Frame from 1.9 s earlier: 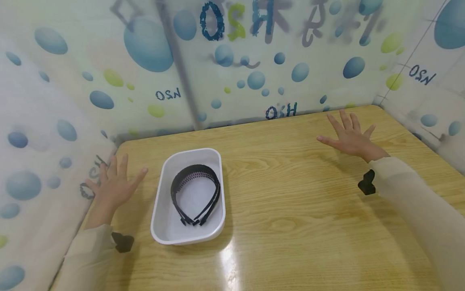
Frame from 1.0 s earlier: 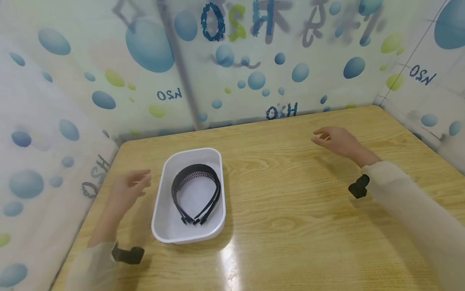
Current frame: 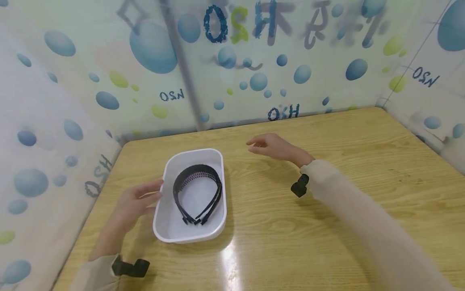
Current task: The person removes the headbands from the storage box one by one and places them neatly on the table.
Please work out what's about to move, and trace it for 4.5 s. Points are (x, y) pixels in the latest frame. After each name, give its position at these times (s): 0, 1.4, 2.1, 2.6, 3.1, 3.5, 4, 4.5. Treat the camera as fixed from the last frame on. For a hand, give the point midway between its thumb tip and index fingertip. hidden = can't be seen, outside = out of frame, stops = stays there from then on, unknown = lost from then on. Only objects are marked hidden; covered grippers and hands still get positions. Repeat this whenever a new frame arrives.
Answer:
thin black headband: (198, 191) (198, 191) (198, 191) (197, 190) (197, 188) (196, 184) (204, 171) (225, 155)
right hand: (244, 147) (188, 158) (186, 167) (187, 166) (185, 164) (185, 159) (193, 146) (213, 132)

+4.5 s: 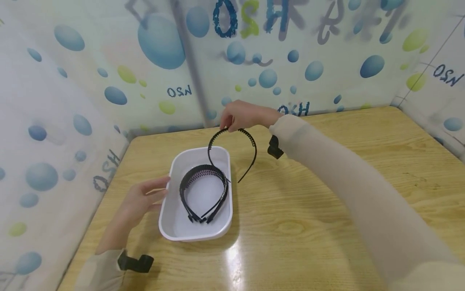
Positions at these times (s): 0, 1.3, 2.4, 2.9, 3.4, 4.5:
thin black headband: (232, 154) (259, 148) (261, 152) stops
right hand: (221, 130) (250, 129) (251, 137) (251, 134) (238, 133) (211, 153)

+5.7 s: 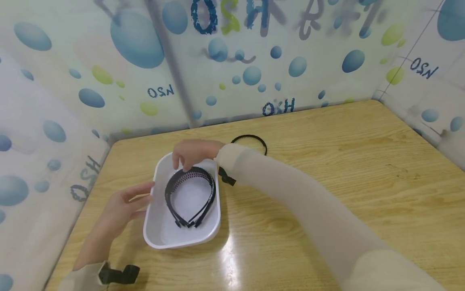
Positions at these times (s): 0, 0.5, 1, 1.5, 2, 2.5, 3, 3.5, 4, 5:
thin black toothed headband: (190, 194) (190, 194) (190, 193) (190, 192) (189, 188) (189, 181) (204, 170) (221, 164) (239, 162) (274, 162)
right hand: (176, 169) (175, 169) (175, 170) (176, 169) (175, 161) (175, 154) (189, 143) (206, 139) (224, 137) (261, 139)

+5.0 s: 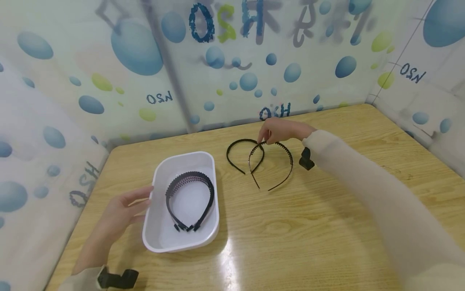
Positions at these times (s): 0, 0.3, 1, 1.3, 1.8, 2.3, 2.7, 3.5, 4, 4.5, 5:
thin black toothed headband: (271, 165) (280, 163) (287, 157) (287, 154) stops
right hand: (258, 143) (268, 141) (274, 137) (274, 135) (271, 135) (269, 137) (270, 137) (269, 134) (255, 133) (229, 141) (206, 151)

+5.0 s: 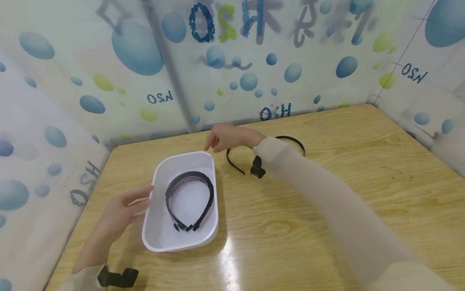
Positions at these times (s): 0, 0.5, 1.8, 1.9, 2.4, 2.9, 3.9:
right hand: (206, 151) (187, 162) (175, 176) (175, 176) (175, 176) (176, 175) (170, 169)

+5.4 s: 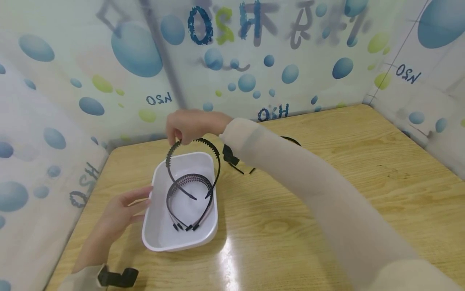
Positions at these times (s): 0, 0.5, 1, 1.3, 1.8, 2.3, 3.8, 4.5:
thick black ridged headband: (193, 168) (208, 155) (238, 146) (252, 144) (276, 142) (296, 142) (325, 149) (325, 152)
right hand: (176, 143) (190, 128) (221, 121) (238, 119) (264, 117) (285, 118) (312, 127) (310, 133)

